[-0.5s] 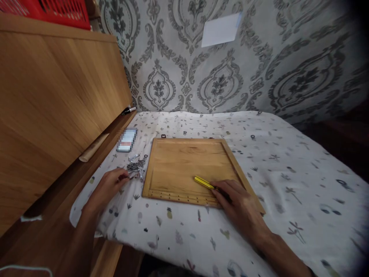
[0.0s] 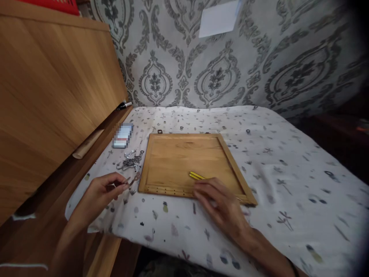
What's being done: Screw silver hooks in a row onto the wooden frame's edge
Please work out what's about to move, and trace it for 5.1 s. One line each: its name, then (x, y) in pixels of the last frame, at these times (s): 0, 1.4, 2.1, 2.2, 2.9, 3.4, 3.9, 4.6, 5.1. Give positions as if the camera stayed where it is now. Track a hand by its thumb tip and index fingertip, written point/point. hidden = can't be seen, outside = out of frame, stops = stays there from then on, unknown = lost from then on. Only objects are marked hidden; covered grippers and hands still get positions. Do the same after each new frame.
silver hook: (133, 181) (159, 198) (158, 199) (158, 200) (148, 197) (148, 207) (143, 204) (148, 191) (147, 190)
left hand: (128, 184)/(127, 187) (131, 189)/(134, 190) (128, 187)/(127, 192) (128, 187)/(127, 193) (138, 187)/(145, 185) (147, 196)/(147, 194) (143, 187)/(142, 191) (139, 190)/(146, 189) (139, 194)/(146, 188)
right hand: (198, 190)/(192, 190) (157, 204)/(153, 208) (158, 211)/(152, 215) (157, 212)/(152, 215) (152, 214)/(144, 209) (148, 216)/(148, 223) (141, 212)/(141, 226) (143, 197)/(143, 208) (143, 196)/(145, 207)

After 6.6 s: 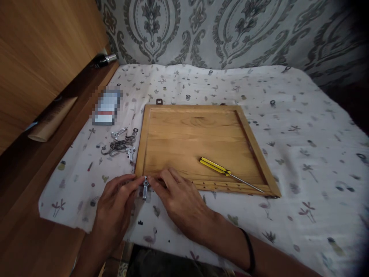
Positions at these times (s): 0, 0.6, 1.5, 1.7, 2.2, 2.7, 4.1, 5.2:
left hand: (132, 188)/(142, 179) (133, 187)/(140, 179) (134, 187)/(140, 180) (134, 187)/(142, 180) (132, 187)/(142, 178) (132, 179)/(136, 181) (144, 173)/(145, 180) (147, 176)/(147, 183)

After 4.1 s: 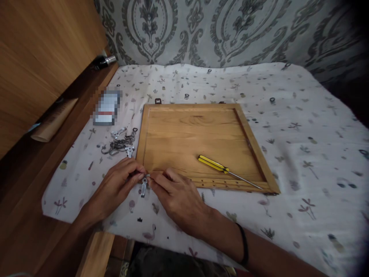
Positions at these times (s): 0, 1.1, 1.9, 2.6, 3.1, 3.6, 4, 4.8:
left hand: (143, 170)/(144, 178) (146, 174)/(146, 181) (145, 175)/(145, 180) (145, 176)/(148, 178) (145, 176)/(149, 173) (144, 175)/(149, 175) (144, 175)/(148, 178) (140, 172)/(146, 171)

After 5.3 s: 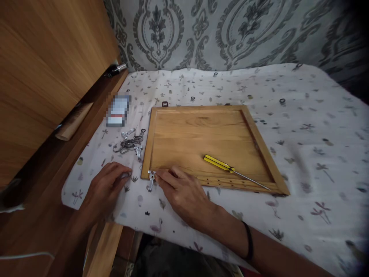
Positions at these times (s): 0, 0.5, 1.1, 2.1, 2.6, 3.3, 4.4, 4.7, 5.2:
left hand: (127, 175)/(131, 173) (128, 170)/(128, 173) (152, 173)/(152, 179) (152, 174)/(153, 178) (150, 176)/(157, 178) (150, 177)/(157, 178) (143, 176)/(152, 173) (143, 179)/(155, 174) (142, 180)/(155, 175)

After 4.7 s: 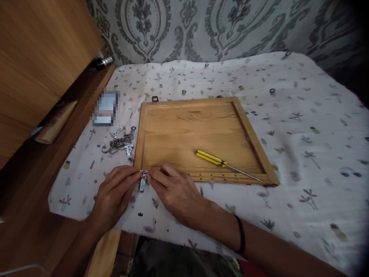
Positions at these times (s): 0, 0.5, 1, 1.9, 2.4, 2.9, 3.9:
yellow and black screwdriver: (224, 165) (224, 165) (224, 165) (223, 161) (155, 168) (151, 168) (151, 170)
right hand: (152, 186)/(149, 182) (153, 181)/(148, 180) (151, 180)/(148, 180) (216, 159)/(217, 161) (155, 173)/(157, 163) (152, 173)/(152, 167) (150, 176)/(151, 169)

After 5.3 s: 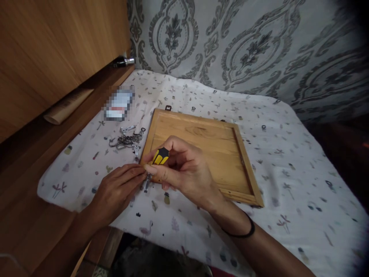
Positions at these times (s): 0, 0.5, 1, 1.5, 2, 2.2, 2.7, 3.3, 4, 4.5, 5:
yellow and black screwdriver: (157, 163) (162, 159) (159, 161) (158, 162) (159, 163) (159, 163) (157, 165) (153, 167) (151, 162) (152, 166) (178, 152)
left hand: (139, 180)/(151, 175) (139, 181)/(149, 175) (138, 180)/(149, 175) (138, 181)/(149, 176) (138, 180)/(148, 175) (139, 179)/(148, 176) (140, 179)/(152, 176) (138, 178)/(148, 178) (138, 178)/(149, 178) (138, 178)/(143, 183) (139, 179)/(149, 176)
right hand: (142, 165)/(161, 164) (148, 162)/(161, 162) (155, 161)/(151, 149) (151, 164)/(155, 153) (148, 166)/(151, 155) (142, 173)/(151, 160) (136, 176)/(146, 169) (131, 184)/(145, 171) (143, 176)/(131, 162) (135, 177)/(139, 177) (167, 139)/(173, 147)

